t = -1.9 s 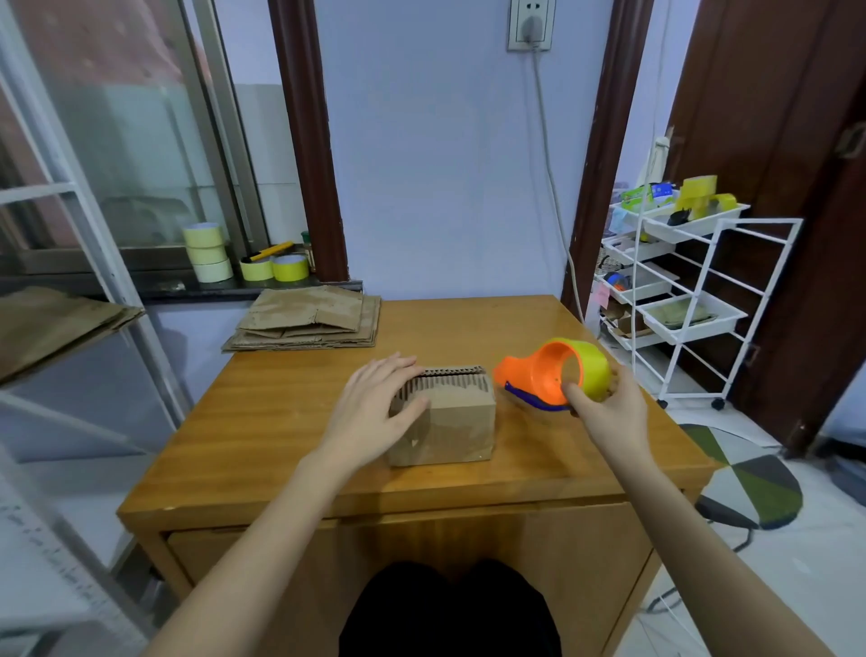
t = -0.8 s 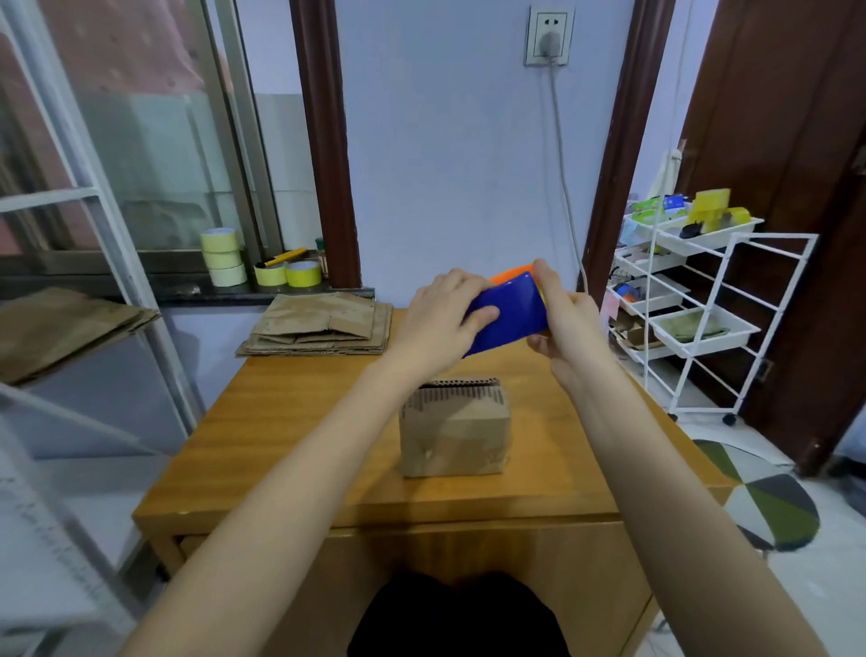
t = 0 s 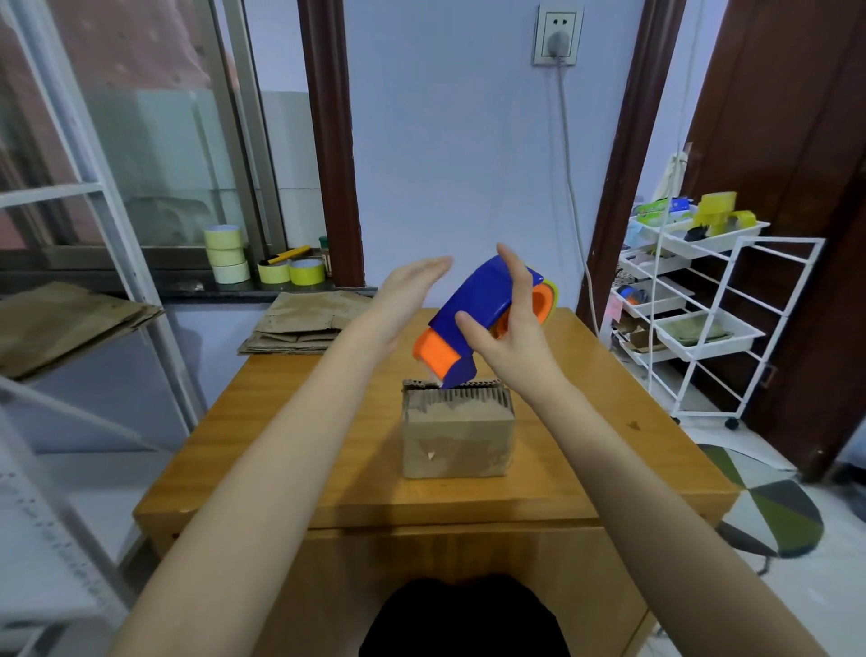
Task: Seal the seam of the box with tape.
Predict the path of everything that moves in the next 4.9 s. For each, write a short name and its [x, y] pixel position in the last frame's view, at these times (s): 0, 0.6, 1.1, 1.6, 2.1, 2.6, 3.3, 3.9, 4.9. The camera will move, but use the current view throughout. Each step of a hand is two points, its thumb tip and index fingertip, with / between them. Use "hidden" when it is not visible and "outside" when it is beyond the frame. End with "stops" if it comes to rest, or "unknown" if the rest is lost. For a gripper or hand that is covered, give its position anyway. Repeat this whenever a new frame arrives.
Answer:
blue and orange tape dispenser: [484, 316] [499, 323] [494, 327] [489, 334] [501, 337] [530, 340] [517, 354] [496, 341] [496, 343]
left hand: [447, 258]/[455, 260] [423, 334]/[440, 346] [419, 353]/[435, 361] [397, 339]/[412, 362] [404, 327]/[407, 370] [372, 335]/[382, 363] [391, 353]/[395, 372] [382, 375]/[389, 404] [424, 385]/[397, 365]
right hand: [460, 314]/[495, 249] [486, 306]/[539, 273] [473, 315]/[532, 284] [473, 316]/[525, 283] [485, 323]/[536, 294] [517, 325]/[562, 299] [479, 348]/[515, 311] [452, 349]/[464, 308] [451, 351]/[466, 317]

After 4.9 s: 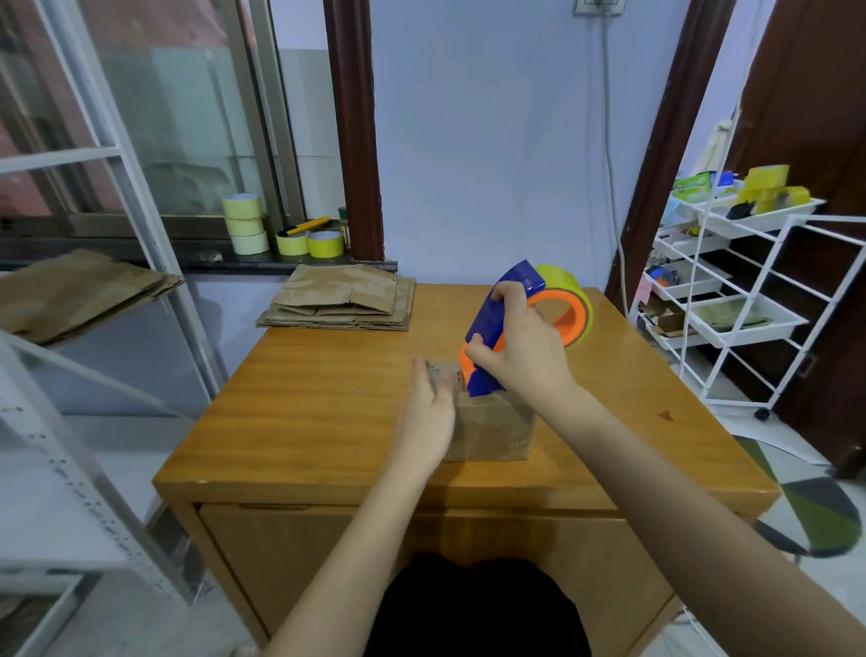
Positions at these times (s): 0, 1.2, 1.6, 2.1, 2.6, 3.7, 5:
small cardboard box: [483, 417] [484, 415] [482, 414] [482, 412] [470, 409] [451, 401] [448, 402]
blue and orange tape dispenser: [524, 324] [525, 333] [549, 348] [578, 340] [554, 321] [560, 356] [565, 363]
left hand: [445, 365]/[417, 343] [479, 386]/[448, 353] [478, 395]/[444, 383] [482, 394]/[456, 380] [522, 397]/[493, 349] [505, 395]/[472, 338] [524, 399]/[496, 336]
right hand: [475, 330]/[492, 294] [477, 331]/[507, 300] [531, 331]/[566, 312] [535, 336]/[565, 306] [498, 338]/[514, 294] [561, 332]/[593, 328] [567, 341]/[599, 342]

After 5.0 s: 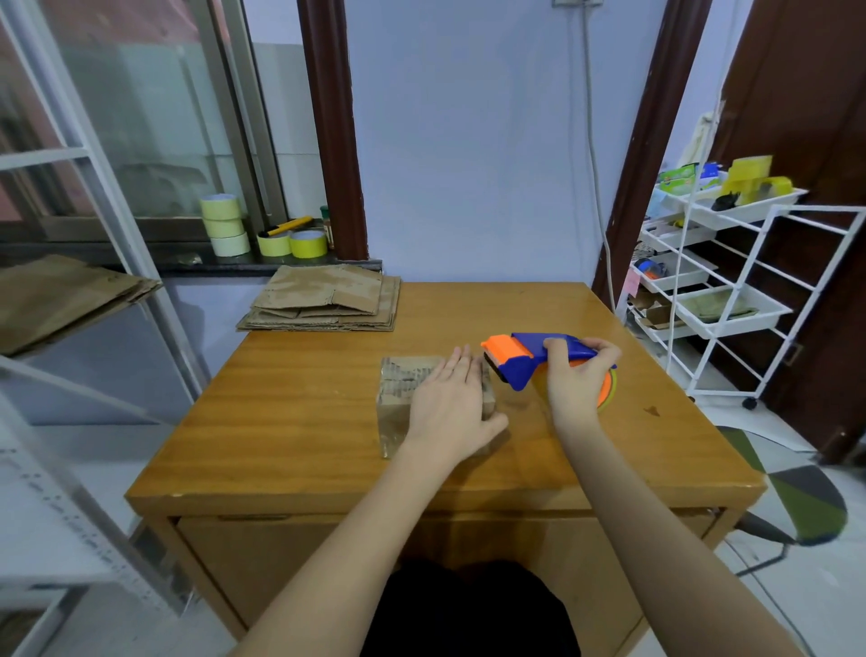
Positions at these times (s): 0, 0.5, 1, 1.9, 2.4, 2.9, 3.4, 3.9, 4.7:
blue and orange tape dispenser: [549, 362] [555, 363] [557, 365] [579, 363] [608, 360] [562, 363] [556, 354] [574, 351] [551, 341]
right hand: [551, 340]/[583, 340] [561, 338]/[593, 336] [553, 343]/[600, 339] [584, 341]/[623, 340] [578, 348]/[620, 324] [519, 357]/[553, 329] [510, 346]/[535, 315] [538, 333]/[565, 304] [539, 371]/[563, 311]

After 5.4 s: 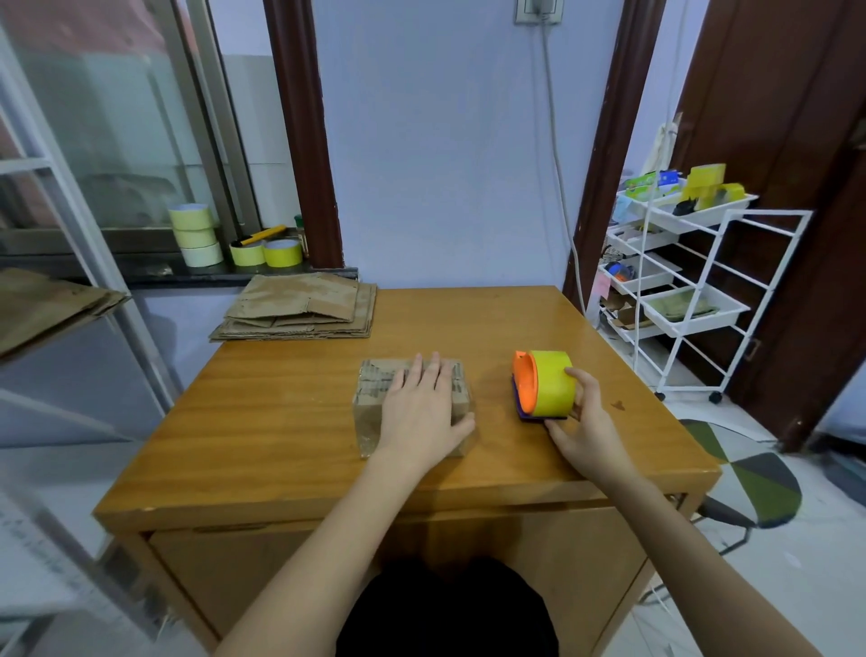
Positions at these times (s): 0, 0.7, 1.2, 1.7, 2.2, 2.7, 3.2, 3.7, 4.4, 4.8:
small cardboard box: [410, 406] [418, 409] [410, 408] [408, 408] [409, 407] [413, 406] [423, 400] [436, 394] stops
blue and orange tape dispenser: [543, 385] [545, 388] [545, 388] [545, 388] [545, 388] [545, 388] [545, 388] [545, 388] [545, 388] [547, 364]
left hand: [477, 401]/[447, 343] [435, 403]/[401, 344] [396, 386]/[356, 352] [394, 390]/[373, 373] [392, 389]/[376, 372] [397, 383]/[349, 337] [406, 378]/[419, 368] [451, 413]/[445, 365] [445, 414]/[440, 361] [522, 397]/[518, 344]
right hand: [544, 423]/[564, 370] [438, 384]/[435, 351] [440, 390]/[463, 353] [440, 395]/[457, 372] [446, 387]/[440, 380] [453, 346]/[466, 330] [460, 379]/[462, 373] [567, 366]/[575, 347] [540, 426]/[547, 411] [537, 400]/[539, 385]

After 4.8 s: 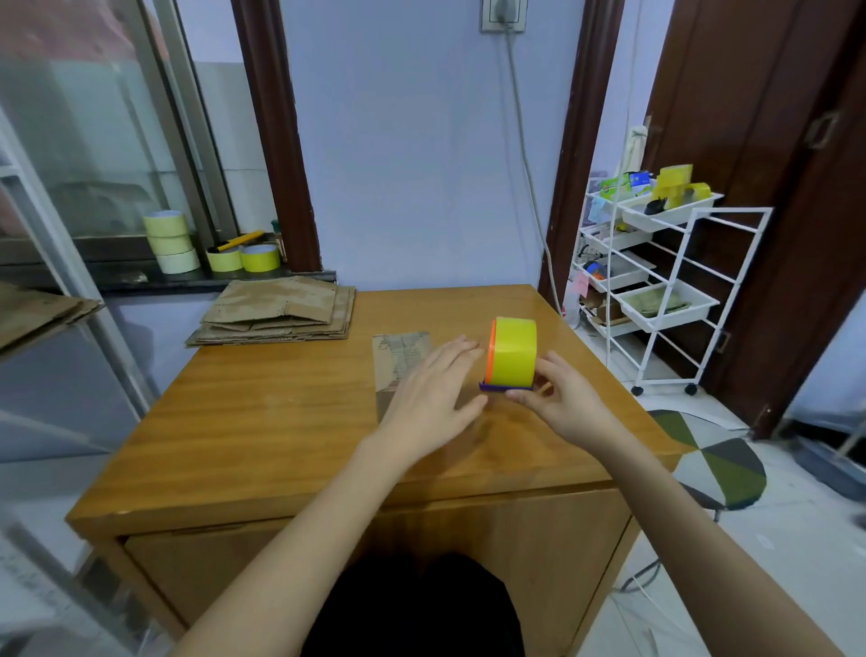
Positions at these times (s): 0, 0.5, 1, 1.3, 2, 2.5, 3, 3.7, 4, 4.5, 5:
blue and orange tape dispenser: [510, 355] [504, 363] [502, 376] [498, 355] [505, 345] [478, 348] [466, 350] [533, 337] [537, 344] [526, 347] [517, 341]
left hand: [488, 387]/[485, 337] [491, 347]/[497, 332] [495, 331]/[499, 308] [508, 312]/[517, 299] [421, 351]/[437, 365] [403, 347]/[421, 359] [399, 361]/[406, 365] [331, 368]/[336, 391] [349, 361]/[349, 389] stops
right hand: [505, 391]/[507, 377] [509, 371]/[533, 312] [484, 378]/[513, 296] [473, 372]/[497, 294] [494, 341]/[541, 305] [469, 341]/[523, 307] [460, 346]/[512, 313] [530, 320]/[576, 295] [518, 341]/[566, 307] [502, 353]/[544, 314] [496, 348]/[535, 309]

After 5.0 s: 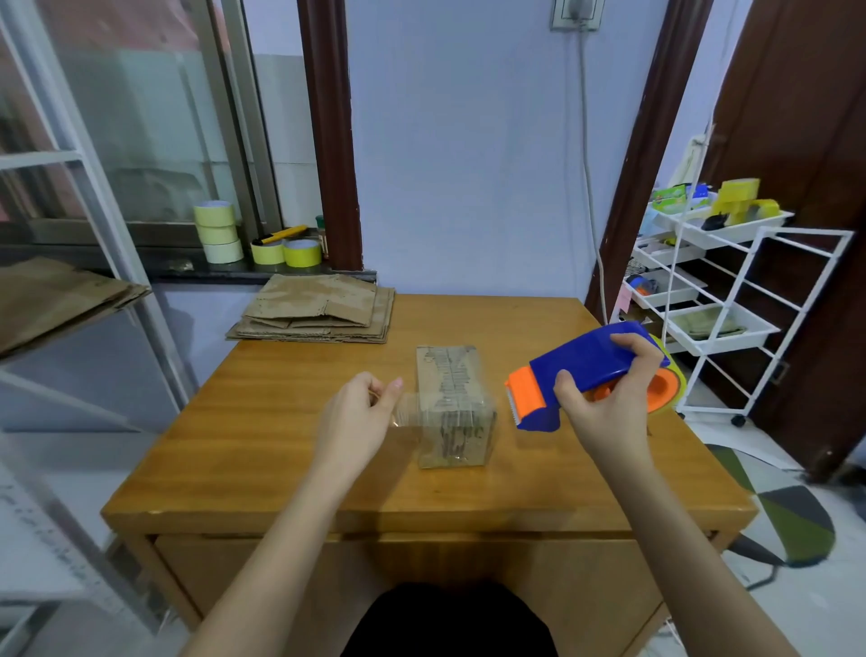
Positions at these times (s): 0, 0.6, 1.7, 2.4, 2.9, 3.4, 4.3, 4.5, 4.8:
blue and orange tape dispenser: [593, 377] [574, 394] [568, 402] [564, 401] [562, 401] [562, 401] [618, 395] [580, 403] [553, 402]
left hand: [398, 375]/[389, 401] [405, 387]/[399, 412] [439, 417]/[415, 384] [429, 436]/[400, 388] [467, 421]/[477, 365] [475, 414]/[473, 352] [478, 403]/[487, 365] [485, 402]/[490, 362] [485, 401]/[490, 361]
right hand: [557, 375]/[608, 338] [548, 387]/[588, 358] [549, 389]/[586, 369] [546, 387]/[584, 369] [545, 388]/[581, 370] [542, 385]/[580, 370] [588, 383]/[628, 362] [540, 398]/[573, 373] [508, 395]/[539, 369]

